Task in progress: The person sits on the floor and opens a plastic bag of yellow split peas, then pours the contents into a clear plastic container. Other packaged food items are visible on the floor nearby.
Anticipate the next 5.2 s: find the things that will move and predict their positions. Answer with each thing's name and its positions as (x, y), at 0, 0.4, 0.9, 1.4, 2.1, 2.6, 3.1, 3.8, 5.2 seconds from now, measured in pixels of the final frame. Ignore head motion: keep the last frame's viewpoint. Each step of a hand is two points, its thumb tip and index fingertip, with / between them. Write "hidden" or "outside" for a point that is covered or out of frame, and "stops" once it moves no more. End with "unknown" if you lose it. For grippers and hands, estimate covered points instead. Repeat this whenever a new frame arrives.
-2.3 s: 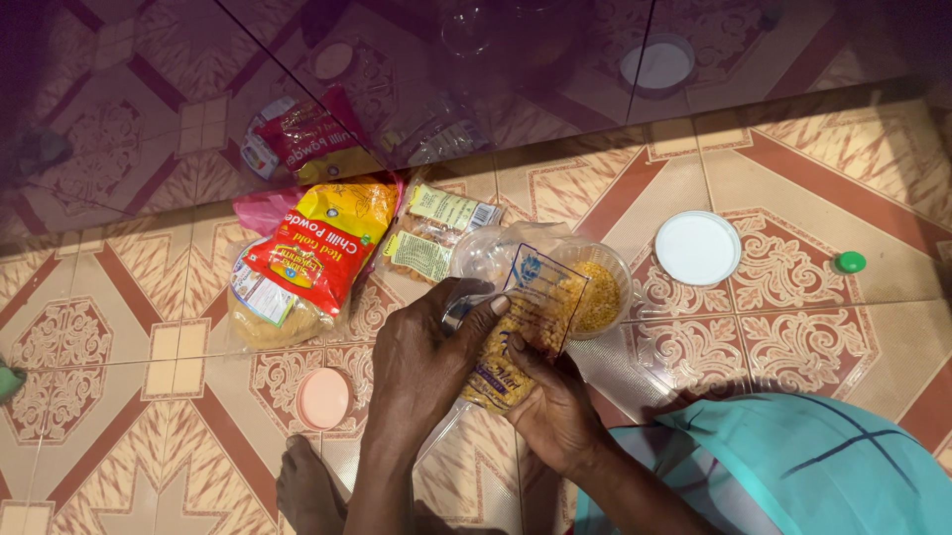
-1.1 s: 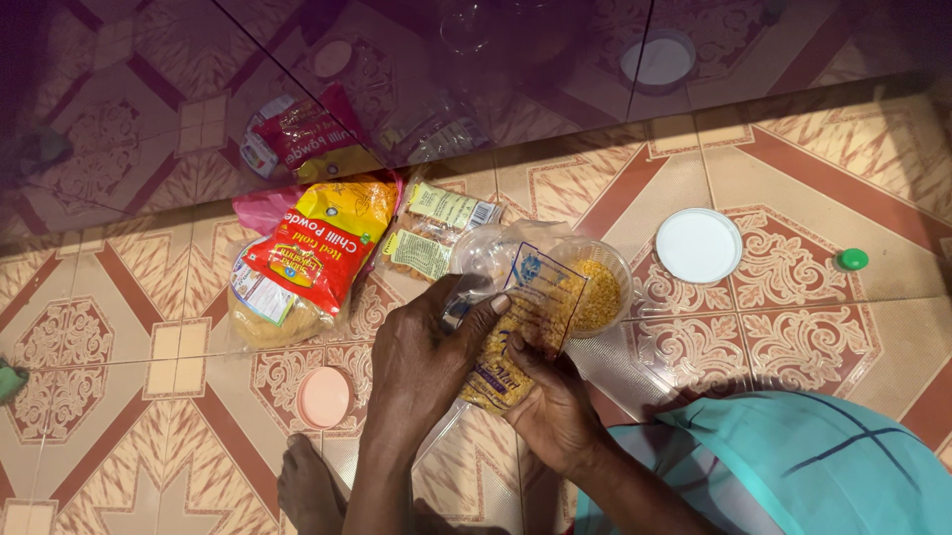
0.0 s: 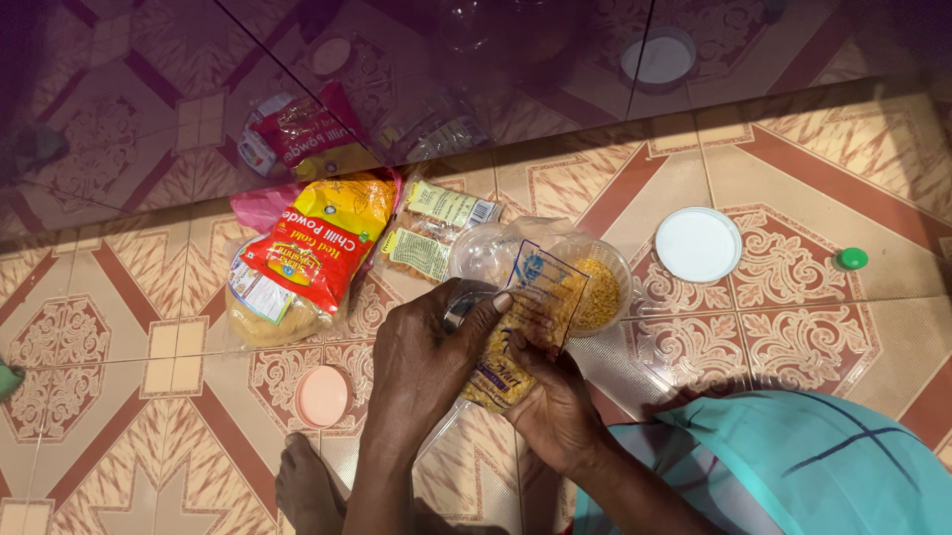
left hand: (504, 299)/(482, 297) (503, 295)/(482, 285) (503, 297)/(480, 290) (504, 297)/(480, 293) (503, 304)/(466, 262) (470, 352)/(445, 301) (436, 341)/(423, 311) (424, 368)/(425, 344) (511, 356)/(472, 275)

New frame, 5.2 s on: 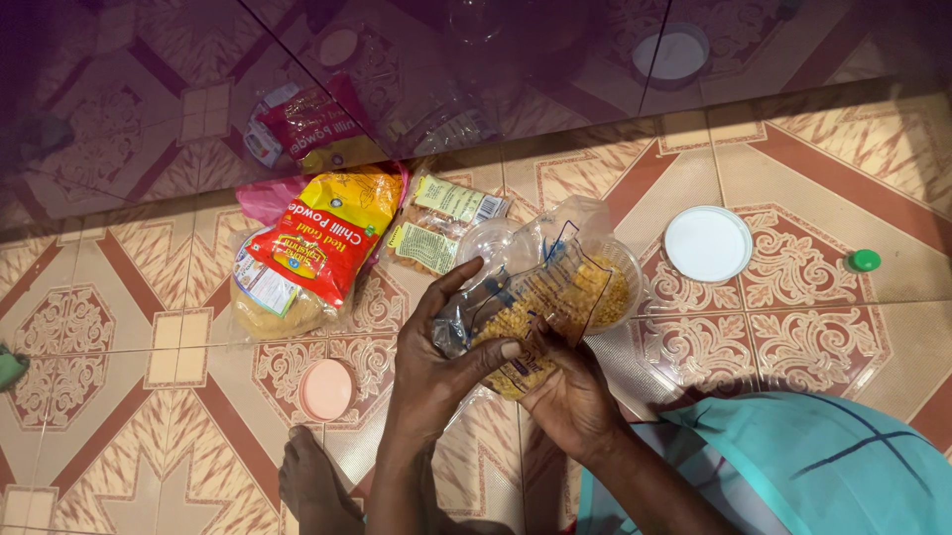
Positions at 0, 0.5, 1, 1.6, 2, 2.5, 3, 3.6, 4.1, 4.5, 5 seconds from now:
clear blue-printed plastic bag of yellow split peas: (533, 302) (530, 303) (529, 301) (526, 300) (527, 298) (522, 302) (516, 305) (516, 299) (514, 297) stops
left hand: (522, 350)/(482, 268) (506, 335)/(488, 282) (505, 332)/(486, 282) (500, 329)/(482, 282) (496, 325)/(480, 283) (479, 314)/(473, 283) (463, 300)/(469, 281) (462, 295)/(468, 277) (460, 294)/(466, 276) stops
right hand: (549, 338)/(532, 313) (545, 334)/(527, 310) (546, 335)/(524, 310) (543, 336)/(523, 309) (543, 343)/(524, 313) (530, 363)/(507, 327) (524, 365)/(499, 330) (526, 360)/(506, 324) stops

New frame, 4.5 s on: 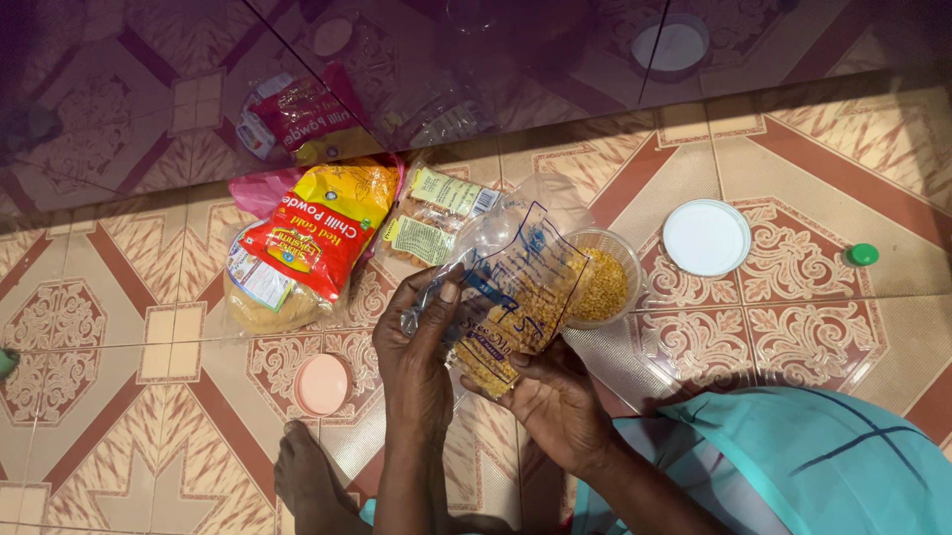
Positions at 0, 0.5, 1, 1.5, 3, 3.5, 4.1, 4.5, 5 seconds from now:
left hand: (451, 288)/(458, 270) (451, 287)/(458, 269) (458, 285)/(463, 269) (454, 288)/(458, 270) (457, 289)/(457, 270) (462, 293)/(455, 269) (473, 300)/(450, 264) stops

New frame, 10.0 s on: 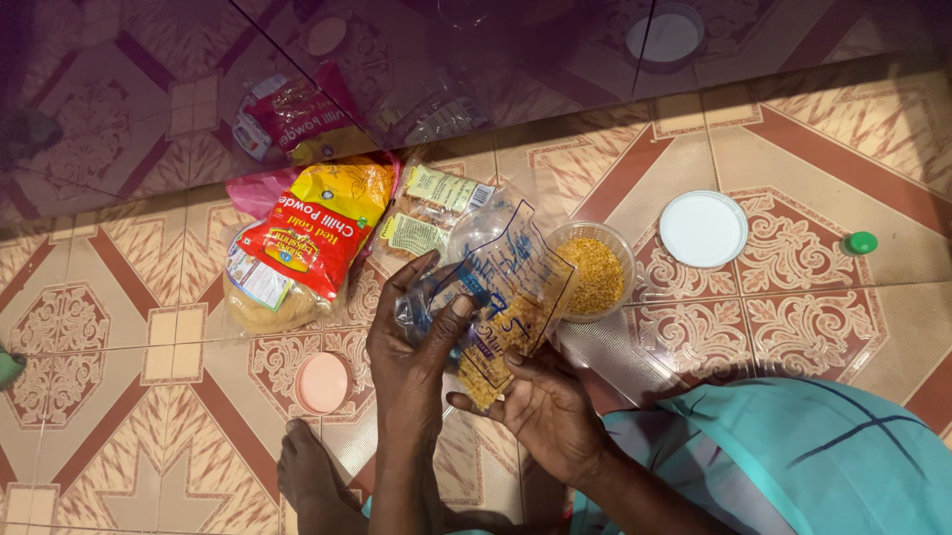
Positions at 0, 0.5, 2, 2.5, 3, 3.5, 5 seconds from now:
clear blue-printed plastic bag of yellow split peas: (495, 291) (495, 289) (498, 282) (498, 280) (500, 281) (505, 278) (515, 272)
left hand: (467, 301)/(436, 259) (472, 304)/(430, 254) (466, 292)/(437, 248) (466, 291)/(438, 249) (475, 294)/(443, 247) (474, 293)/(448, 250) (493, 299)/(483, 272)
right hand: (516, 359)/(498, 320) (519, 357)/(499, 319) (506, 376)/(493, 328) (507, 373)/(493, 328) (504, 376)/(492, 331) (508, 371)/(502, 325) (518, 362)/(512, 326)

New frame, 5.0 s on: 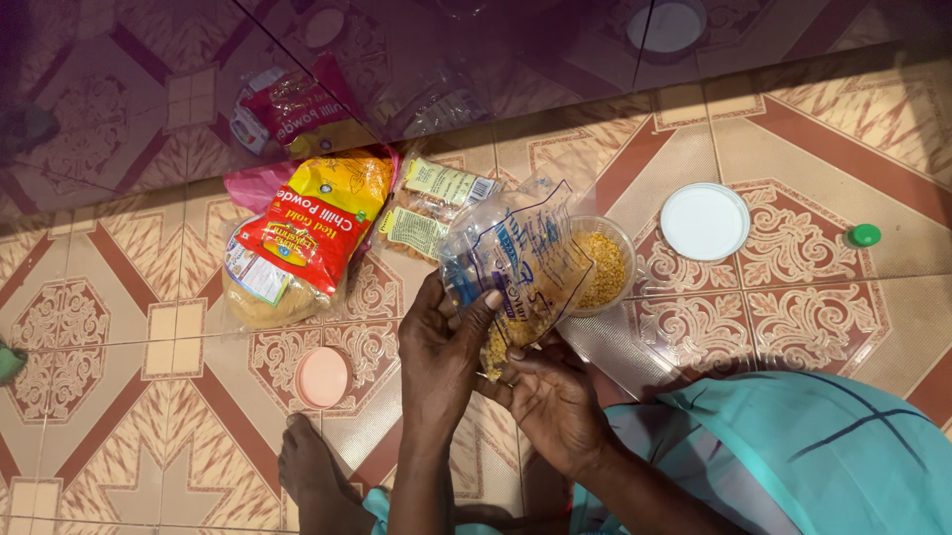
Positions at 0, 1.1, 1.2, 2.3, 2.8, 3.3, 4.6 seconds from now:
left hand: (495, 295)/(484, 267) (480, 288)/(470, 261) (480, 287)/(468, 258) (475, 285)/(472, 258) (478, 285)/(471, 252) (484, 290)/(468, 253) (506, 299)/(490, 265)
right hand: (521, 358)/(515, 321) (521, 353)/(506, 314) (522, 354)/(505, 313) (517, 355)/(504, 310) (518, 356)/(504, 313) (522, 352)/(509, 310) (538, 348)/(513, 318)

